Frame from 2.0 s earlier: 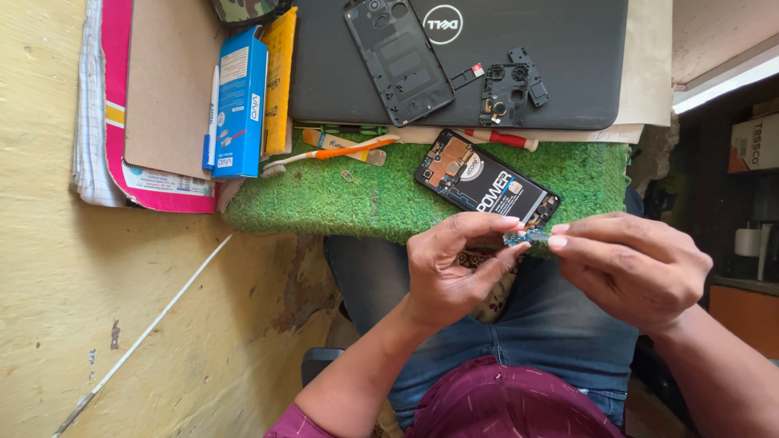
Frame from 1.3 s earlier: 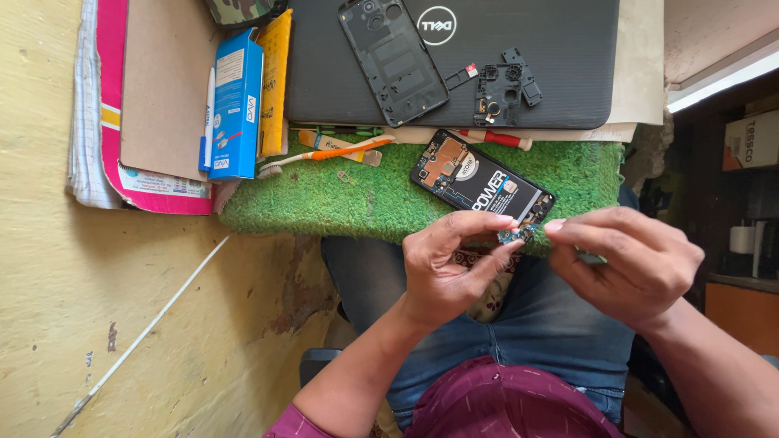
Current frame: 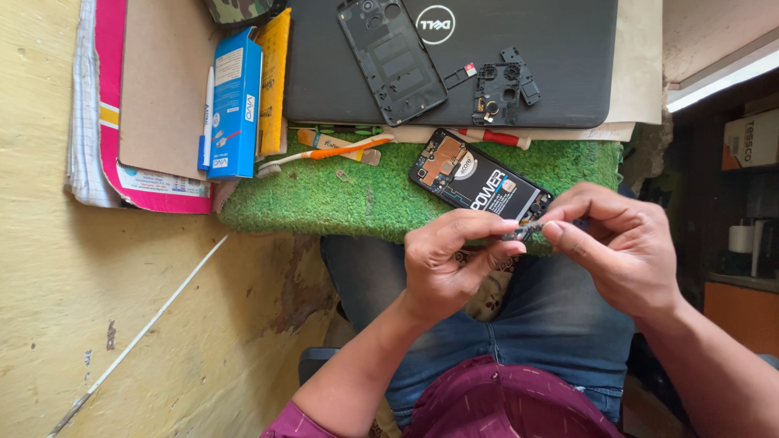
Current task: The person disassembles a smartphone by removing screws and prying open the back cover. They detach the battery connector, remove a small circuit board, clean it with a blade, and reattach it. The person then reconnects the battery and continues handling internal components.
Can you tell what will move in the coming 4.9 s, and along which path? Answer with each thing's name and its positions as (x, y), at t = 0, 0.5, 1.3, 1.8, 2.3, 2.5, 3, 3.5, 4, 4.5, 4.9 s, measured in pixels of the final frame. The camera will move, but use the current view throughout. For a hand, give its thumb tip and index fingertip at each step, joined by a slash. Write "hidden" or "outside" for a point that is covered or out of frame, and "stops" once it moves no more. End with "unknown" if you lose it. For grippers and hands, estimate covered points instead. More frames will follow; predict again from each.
small blue-green circuit board: (521, 232) (505, 199) (545, 217) (537, 219) (541, 228) (537, 230) (539, 228) (535, 223) (537, 219) (536, 216) (538, 212)
small metal blade with blue end: (577, 224) (571, 154) (549, 167) stops
left hand: (518, 248)/(509, 223) (495, 206)/(492, 196) (526, 240)/(537, 226) (524, 232)/(535, 222) (537, 235)/(532, 206) (535, 234)/(522, 203) (536, 234)/(519, 195) (518, 213)/(511, 199) (525, 220)/(517, 205) (527, 228)/(524, 212) (530, 235)/(532, 219)
right hand: (551, 227)/(548, 221) (583, 161)/(576, 156) (577, 185)/(570, 160) (556, 230)/(554, 214) (548, 249)/(564, 213) (541, 258)/(556, 214) (534, 248)/(557, 207) (537, 241)/(557, 204) (541, 236)/(562, 214) (550, 225)/(562, 207) (561, 213)/(566, 197)

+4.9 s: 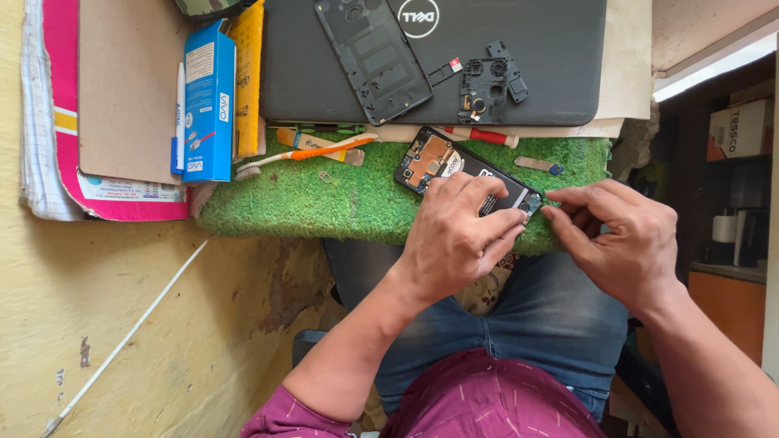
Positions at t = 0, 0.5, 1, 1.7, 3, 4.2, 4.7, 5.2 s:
opened smartphone with exposed battery: (467, 173) (466, 174) (466, 179) (467, 180) (467, 180) (465, 202) (472, 208) (473, 207)
small blue-green circuit board: (527, 209) (524, 210) (524, 208) (528, 208) (528, 207) (517, 250) (518, 256) (518, 257)
left hand: (519, 232)/(520, 217) (524, 244)/(516, 217) (519, 255)/(525, 216) (522, 253)/(522, 216) (519, 250)/(527, 217) (496, 255)/(510, 241) (494, 258)/(508, 249) (493, 258)/(507, 250)
right hand: (550, 209)/(555, 193) (544, 206)/(549, 191) (544, 204)/(548, 192) (544, 231)/(536, 214) (555, 213)/(549, 196) (525, 243)/(539, 230) (523, 257)/(541, 241) (523, 258)/(532, 237)

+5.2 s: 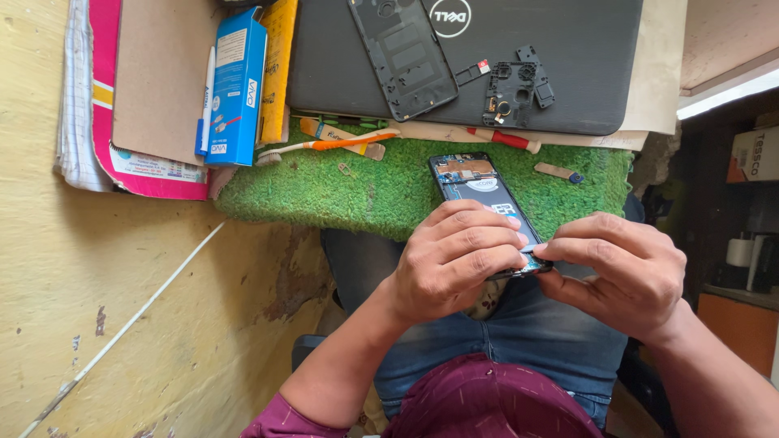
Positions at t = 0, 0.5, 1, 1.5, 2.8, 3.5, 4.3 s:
opened smartphone with exposed battery: (488, 209) (488, 210) (487, 211) (487, 211) (487, 183) stops
small blue-green circuit board: (529, 263) (528, 264) (528, 263) (528, 262) (537, 224) (540, 208) (540, 208)
left hand: (505, 261)/(520, 254) (502, 259)/(520, 252) (502, 259)/(520, 253) (502, 259)/(518, 250) (510, 237)/(535, 202) (520, 238)/(521, 181) (519, 237)/(521, 182)
right hand: (534, 265)/(545, 244) (532, 264)/(542, 245) (534, 260)/(543, 246) (532, 262)/(541, 242) (562, 233)/(541, 175) (693, 226)/(725, 161) (709, 210)/(724, 173)

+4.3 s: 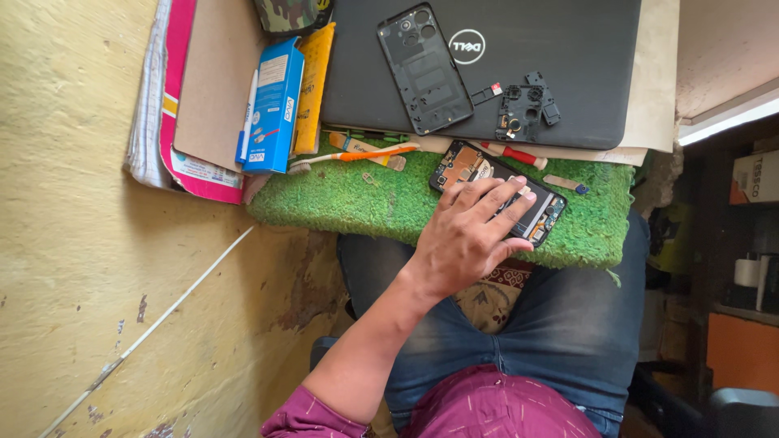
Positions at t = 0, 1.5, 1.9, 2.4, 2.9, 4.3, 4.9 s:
opened smartphone with exposed battery: (499, 192) (499, 192) (499, 192) (499, 192) (497, 189) (489, 214) (535, 263)
small blue-green circuit board: (548, 220) (548, 220) (548, 220) (548, 220) (549, 216) (543, 228) (561, 211)
left hand: (528, 248)/(530, 195) (530, 246)/(531, 193) (530, 245)/(532, 194) (533, 254)/(542, 219) (527, 253)/(534, 233) (506, 223)/(517, 170) (533, 238)/(538, 201)
right hand: (713, 230)/(726, 195) (693, 295)/(687, 277) (689, 304)/(632, 260) (650, 305)/(633, 266) (544, 288)/(546, 270) (530, 253)/(540, 194) (577, 229)/(563, 201)

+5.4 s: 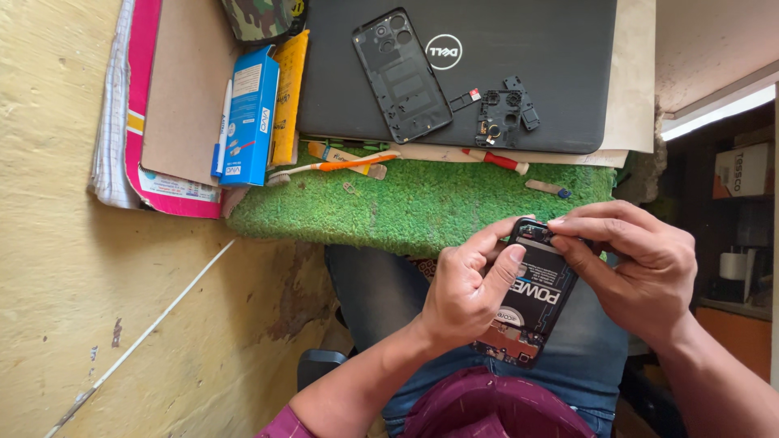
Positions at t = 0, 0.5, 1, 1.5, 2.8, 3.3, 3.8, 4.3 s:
opened smartphone with exposed battery: (531, 292) (529, 298) (523, 303) (527, 300) (538, 306) (541, 303) (539, 306) (536, 312)
small blue-green circuit board: (538, 232) (534, 236) (524, 243) (531, 256) (540, 264) stops
left hand: (520, 251)/(534, 223) (517, 254)/(534, 232) (518, 253)/(533, 241) (519, 257)/(526, 247) (525, 267)/(539, 259) (525, 267)/(540, 262) (526, 274)/(537, 266) (522, 271)/(542, 268)
right hand: (559, 242)/(560, 222) (559, 252)/(549, 230) (579, 271)/(540, 240) (553, 262)/(545, 242) (561, 269)/(560, 260) (558, 274)/(565, 261) (556, 275)/(564, 262) (564, 278)/(563, 265)

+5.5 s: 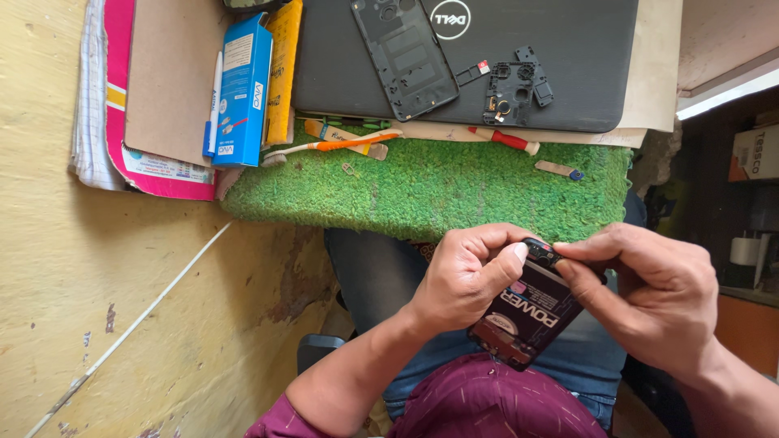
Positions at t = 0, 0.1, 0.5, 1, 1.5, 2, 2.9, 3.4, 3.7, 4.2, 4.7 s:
opened smartphone with exposed battery: (536, 304) (540, 306) (541, 301) (538, 302) (541, 301) (541, 282) (533, 296) (536, 294) (527, 268) (551, 238) (503, 198)
small blue-green circuit board: (543, 253) (547, 253) (546, 258) (542, 260) (545, 257) (550, 249) (545, 247) (550, 237) (564, 218) (607, 191) (580, 208)
left hand: (524, 253)/(544, 255) (524, 251)/(549, 250) (528, 256)/(550, 253) (523, 258)/(544, 258) (526, 258)/(550, 251) (530, 258)/(537, 242) (530, 255)/(534, 242) (530, 247)/(542, 238) (489, 202)/(506, 211) (465, 188)/(473, 216) (524, 256)/(498, 153)
right hand: (566, 266)/(566, 249) (570, 263)/(569, 247) (568, 269)/(573, 248) (566, 274)/(569, 255) (572, 268)/(576, 247) (570, 256)/(566, 233) (560, 255)/(556, 234) (570, 236)/(567, 230) (583, 219)/(578, 211) (627, 186)/(618, 185) (596, 208)/(584, 198)

